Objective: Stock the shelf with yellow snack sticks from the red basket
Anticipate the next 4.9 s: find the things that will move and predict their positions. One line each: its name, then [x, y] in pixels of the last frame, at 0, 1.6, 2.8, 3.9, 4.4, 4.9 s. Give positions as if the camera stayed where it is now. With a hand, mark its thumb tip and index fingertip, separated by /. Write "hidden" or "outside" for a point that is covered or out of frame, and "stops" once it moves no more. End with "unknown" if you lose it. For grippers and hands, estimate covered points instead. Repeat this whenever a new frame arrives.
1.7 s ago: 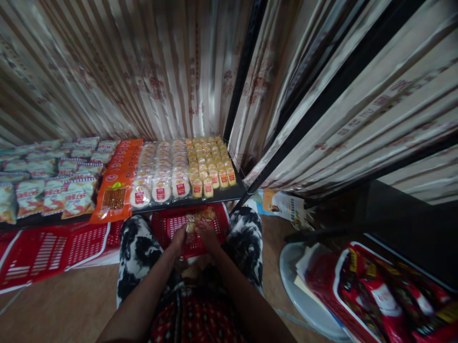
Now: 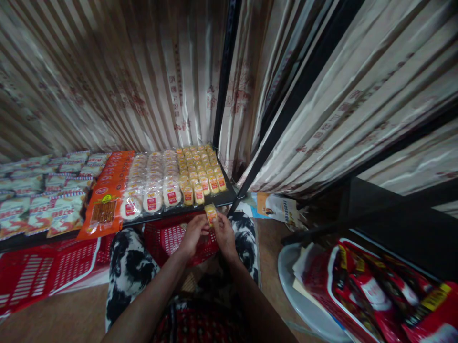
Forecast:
small yellow snack packet: [211, 213] [208, 191] hidden hidden hidden hidden
left hand: [207, 218]/[208, 217] [208, 210]/[213, 199] [199, 196]/[194, 182] [199, 195]/[197, 182] [196, 199]/[196, 186] [197, 199]/[196, 186]
right hand: [215, 219]/[214, 214] [213, 200]/[213, 197] [206, 185]/[213, 173] stops

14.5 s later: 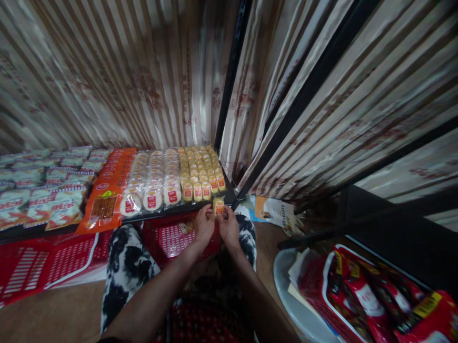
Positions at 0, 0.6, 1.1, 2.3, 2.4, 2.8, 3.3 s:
small yellow snack packet: [219, 207] [220, 192] [217, 191] hidden hidden hidden hidden
left hand: [210, 215]/[212, 206] [213, 201]/[217, 195] [211, 203]/[216, 194] [211, 202]/[217, 190] stops
right hand: [220, 213]/[220, 206] [218, 197]/[222, 190] [217, 194]/[221, 187] [222, 185]/[226, 177] [221, 184]/[225, 176] stops

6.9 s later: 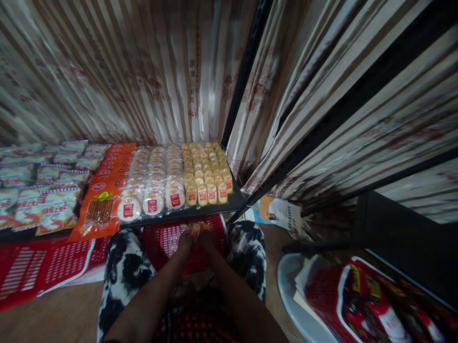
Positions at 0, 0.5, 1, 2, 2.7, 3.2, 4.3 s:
small yellow snack packet: [196, 230] [202, 229] [210, 227] [230, 212] [234, 195] [234, 190] [231, 191]

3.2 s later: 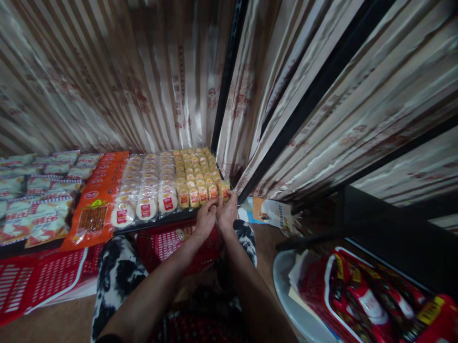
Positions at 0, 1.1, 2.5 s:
left hand: [213, 208]/[219, 201] [212, 208]/[218, 201] [194, 237]/[199, 240]

